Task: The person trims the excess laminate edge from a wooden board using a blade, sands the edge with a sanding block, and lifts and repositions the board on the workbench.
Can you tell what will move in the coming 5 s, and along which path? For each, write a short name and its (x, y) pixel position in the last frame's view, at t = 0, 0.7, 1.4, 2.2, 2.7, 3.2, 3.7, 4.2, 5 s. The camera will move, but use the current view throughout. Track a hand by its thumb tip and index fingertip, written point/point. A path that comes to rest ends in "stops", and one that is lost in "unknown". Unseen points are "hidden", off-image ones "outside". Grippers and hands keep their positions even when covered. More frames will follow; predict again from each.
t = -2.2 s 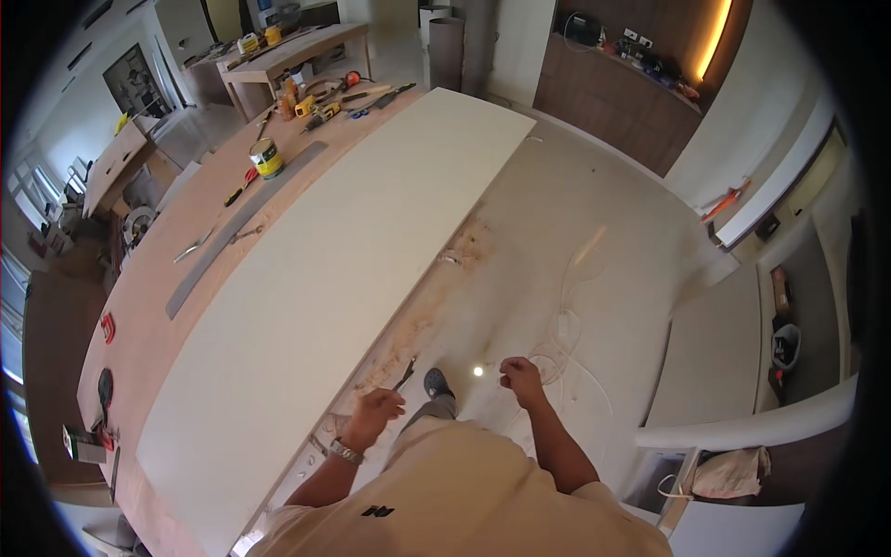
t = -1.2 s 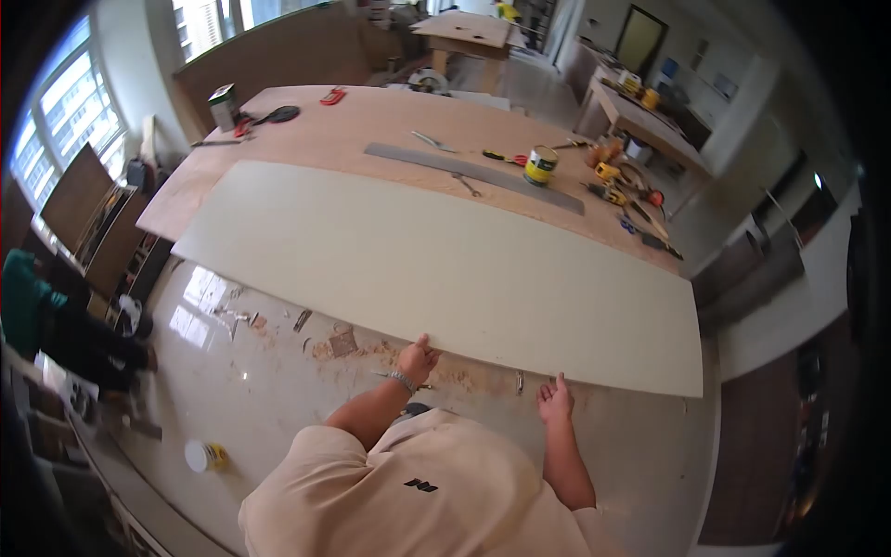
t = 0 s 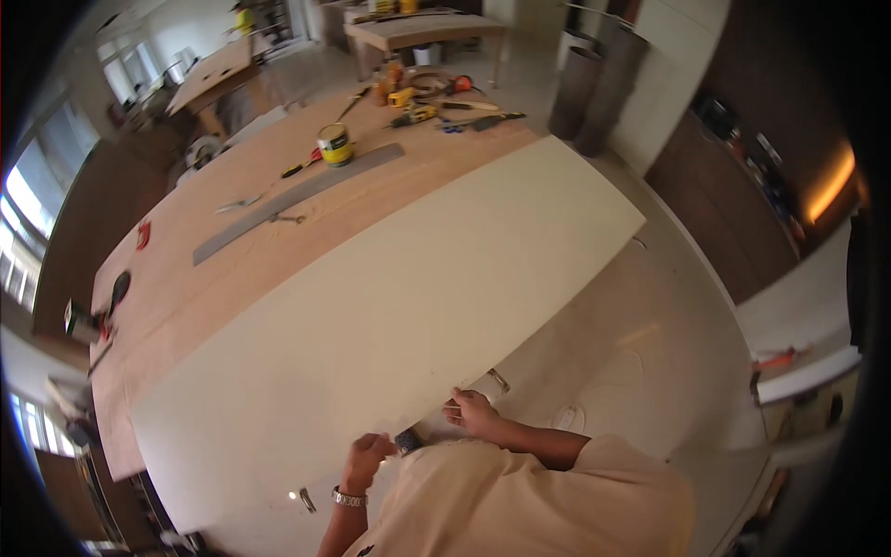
long cream laminated board: (397, 327) (393, 314) (363, 334) (295, 466) (468, 417) (497, 246) (446, 170) (305, 86) (273, 291)
left hand: (380, 431)/(386, 438) (283, 298)/(257, 268) (280, 299)/(261, 303) (306, 500)/(278, 487) outside outside outside outside/(269, 538) (381, 504)/(365, 488)
right hand: (454, 388)/(451, 398) (445, 388)/(445, 390) (425, 393)/(434, 382) (445, 412)/(450, 396) (463, 408)/(473, 390) (606, 366)/(573, 336) (684, 334)/(647, 290) (748, 245)/(690, 197) (463, 95)/(446, 117)

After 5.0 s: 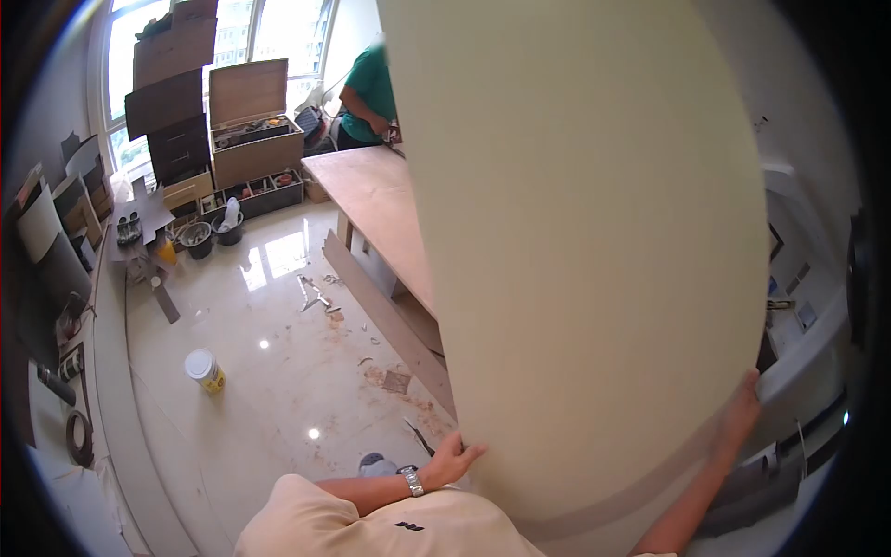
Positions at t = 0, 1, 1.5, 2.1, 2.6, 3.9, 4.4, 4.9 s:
long cream laminated board: (599, 334) (462, 304) (465, 319) (484, 330) (510, 351) (524, 367) (500, 324) (500, 320)
left hand: (485, 445)/(486, 431) (428, 406)/(430, 410) (447, 400)/(445, 404) (451, 396)/(449, 415) (458, 390)/(455, 399) (400, 315)/(406, 321) (423, 300)/(426, 311) (427, 298)/(426, 312)
right hand: (754, 367)/(737, 374) (539, 259)/(547, 280) (529, 273)/(536, 291) (530, 279)/(533, 294) (574, 368)/(583, 366) (579, 495)/(568, 492) (587, 474)/(577, 471) (590, 465)/(579, 461)

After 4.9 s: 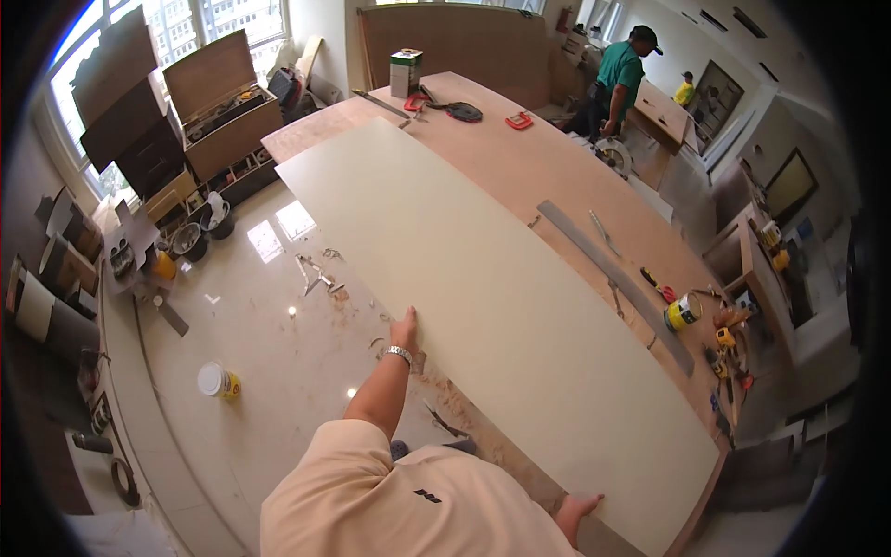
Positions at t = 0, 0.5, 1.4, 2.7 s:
long cream laminated board: (508, 323) (581, 396) (588, 392) (517, 330)
left hand: (411, 306)/(414, 318) (414, 301)/(419, 308) (414, 301)/(422, 309) (413, 357)/(411, 362)

